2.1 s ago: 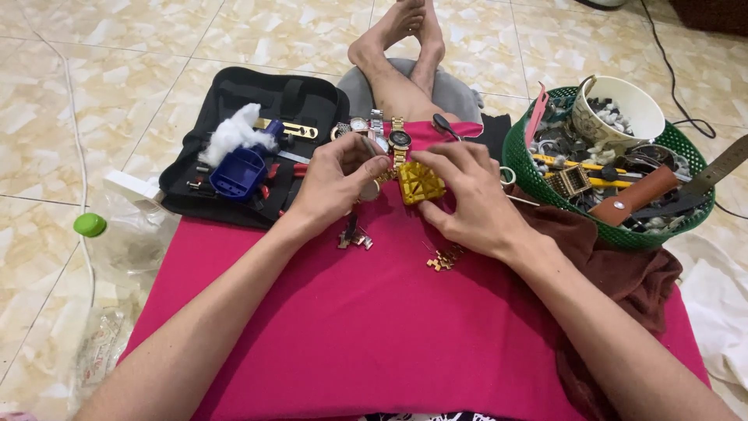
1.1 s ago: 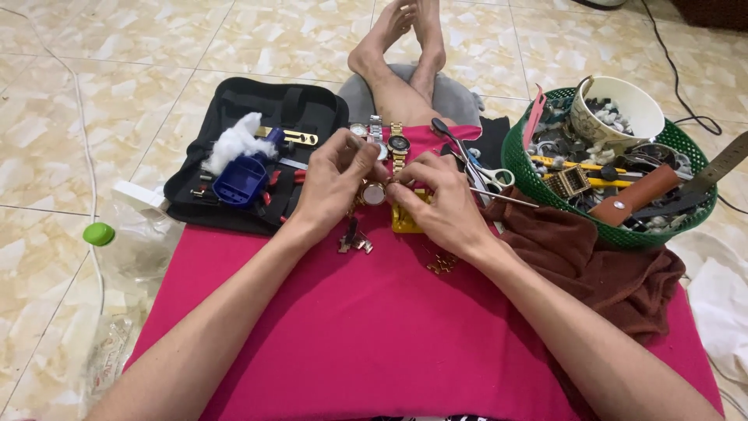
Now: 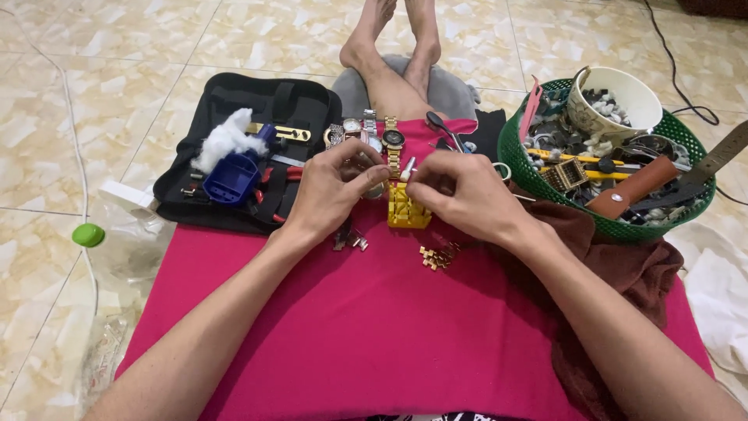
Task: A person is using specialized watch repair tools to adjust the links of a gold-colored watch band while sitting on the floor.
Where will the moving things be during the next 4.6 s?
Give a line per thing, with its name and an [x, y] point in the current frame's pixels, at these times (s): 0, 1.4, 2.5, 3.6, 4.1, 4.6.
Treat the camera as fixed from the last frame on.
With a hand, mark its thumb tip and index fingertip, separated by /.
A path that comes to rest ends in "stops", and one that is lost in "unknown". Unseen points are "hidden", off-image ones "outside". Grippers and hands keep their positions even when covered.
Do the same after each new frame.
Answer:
left hand: [391, 172]/[385, 165] [389, 171]/[384, 171] [373, 147]/[368, 160] [391, 163]/[378, 161] [396, 168]/[382, 170] [394, 170]/[384, 166]
right hand: [416, 196]/[415, 190] [389, 223]/[392, 197] [387, 190]/[381, 182] [396, 196]/[389, 182] [396, 198]/[393, 188] [383, 216]/[390, 186]

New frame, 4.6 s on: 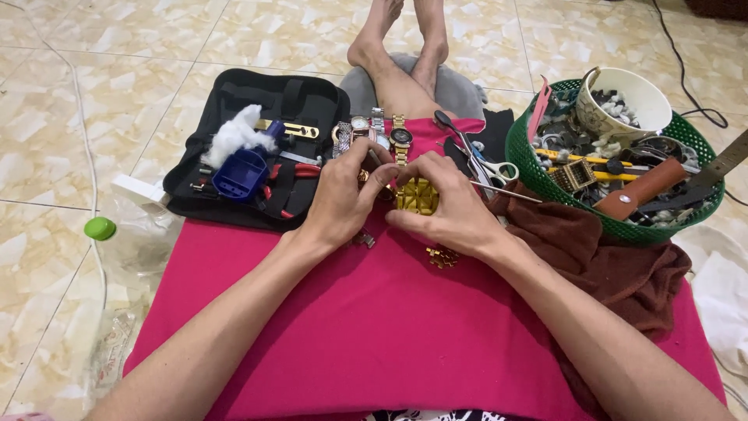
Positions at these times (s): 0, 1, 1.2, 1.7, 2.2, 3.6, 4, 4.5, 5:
small watchmaker's hammer: [473, 182] [473, 182] [473, 182] [473, 182] [473, 182] [449, 164] [443, 166] [453, 157] [453, 158]
left hand: [401, 169]/[391, 164] [401, 165]/[404, 147] [403, 169]/[408, 150] [401, 174]/[408, 157] [405, 185]/[401, 168] [399, 189]/[402, 183] stops
right hand: [391, 214]/[397, 184] [396, 215]/[407, 189] [396, 215]/[407, 189] [397, 216]/[406, 189] [399, 218]/[406, 187] [444, 159]/[435, 154] [444, 164]/[431, 162] [452, 154]/[439, 151] [453, 156]/[440, 155]

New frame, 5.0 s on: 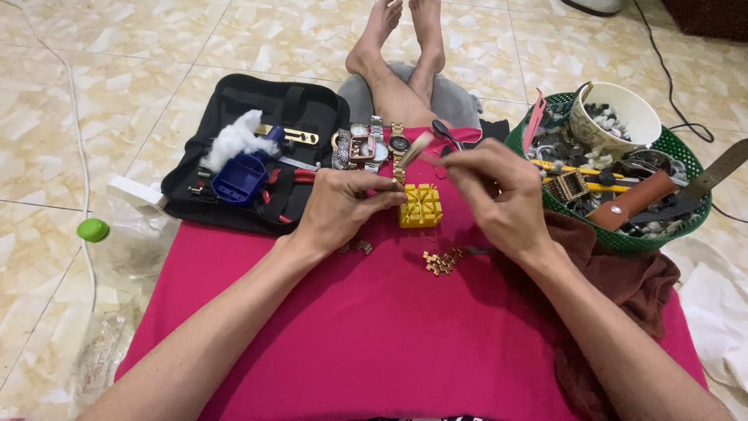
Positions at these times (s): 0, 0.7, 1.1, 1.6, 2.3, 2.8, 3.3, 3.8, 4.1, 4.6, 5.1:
small watchmaker's hammer: [452, 166] [438, 172] [439, 166] [439, 167] [440, 163] [439, 162] [439, 165] [438, 164] [450, 151] [442, 160] [441, 177]
right hand: [452, 164]/[440, 163] [449, 169]/[441, 167] [452, 164]/[445, 164] [456, 166]/[448, 167] [458, 161]/[451, 160] [452, 161]/[448, 161] [454, 162]/[450, 163] [452, 164]/[447, 165] [465, 154]/[458, 155] [458, 163]/[452, 162] [455, 183]/[455, 181]

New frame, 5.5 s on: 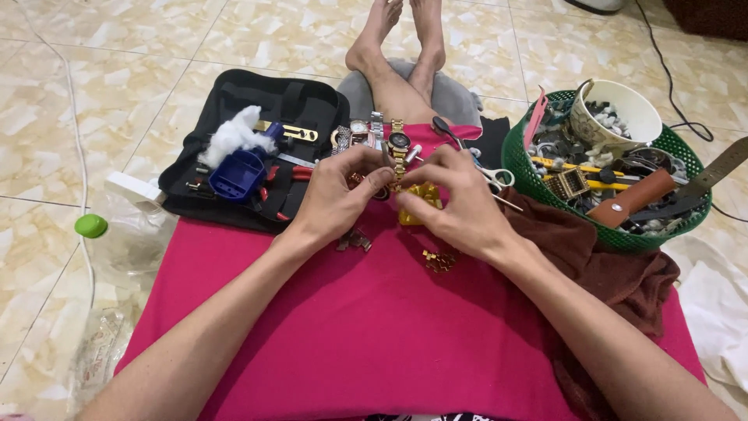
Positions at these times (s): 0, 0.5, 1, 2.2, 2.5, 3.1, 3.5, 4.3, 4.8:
small gold watch with link band: [381, 189] [384, 186] [385, 187] [398, 181] stops
small watchmaker's hammer: [460, 179] [460, 179] [460, 179] [450, 164] [450, 164] [448, 159] [448, 160] [461, 151] [455, 163]
left hand: [391, 174]/[395, 164] [395, 165]/[397, 161] [400, 165]/[405, 162] [400, 183]/[401, 179] [398, 182]/[402, 179] [399, 184]/[400, 179] [398, 188]/[401, 182] stops
right hand: [403, 196]/[402, 184] [399, 187]/[395, 180] [398, 187]/[396, 181] [453, 170]/[442, 159] [453, 169]/[442, 157] [454, 166]/[446, 155] [461, 162]/[450, 158] [475, 155]/[464, 149] [463, 163]/[452, 161]

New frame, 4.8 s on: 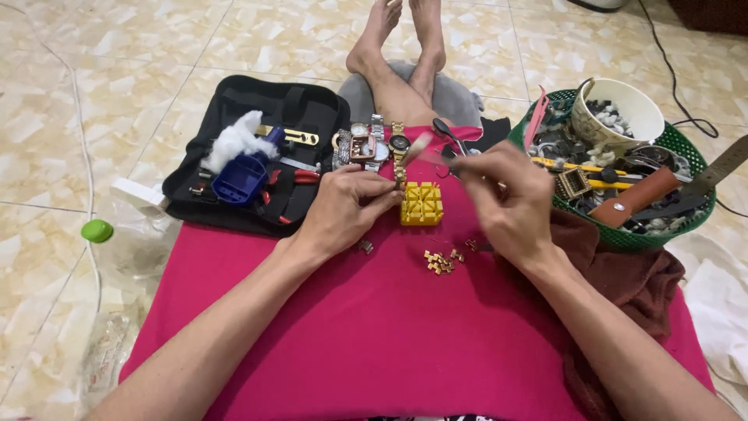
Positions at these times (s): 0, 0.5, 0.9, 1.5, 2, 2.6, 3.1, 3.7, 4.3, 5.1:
small watchmaker's hammer: [455, 166] [445, 169] [439, 177] [456, 161] [446, 170] [459, 158] [469, 148] [444, 168] [453, 164] [448, 171]
right hand: [463, 166]/[452, 163] [457, 170]/[449, 166] [454, 174]/[446, 172] [464, 162]/[455, 158] [457, 175]/[449, 170] [467, 162]/[461, 156] [476, 156]/[471, 149] [453, 169]/[443, 167] stops

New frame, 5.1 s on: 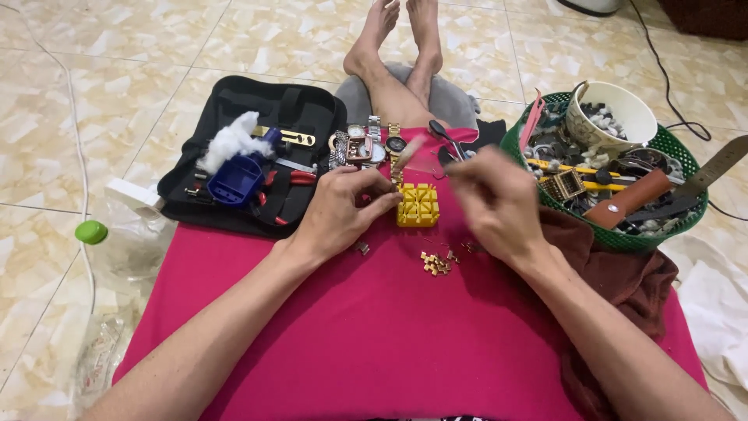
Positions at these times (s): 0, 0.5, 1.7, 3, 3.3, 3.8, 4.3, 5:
small gold watch with link band: [395, 191] [382, 197] [384, 183] [376, 187] [377, 186] [380, 184] [388, 183] [380, 183]
small watchmaker's hammer: [446, 172] [442, 176] [463, 189] stops
left hand: [394, 197]/[391, 193] [393, 182]/[392, 174] [392, 171]/[388, 156] [382, 156]/[383, 161] [378, 153]/[385, 156] [378, 158]/[384, 155] [389, 172]/[390, 174] [373, 149]/[386, 145]
right hand: [456, 172]/[446, 170] [453, 184]/[444, 178] [396, 191]/[398, 188] [395, 192]/[396, 192] [396, 192]/[396, 190] [396, 192]/[397, 188] [399, 188]/[396, 184] [398, 186]/[397, 185]

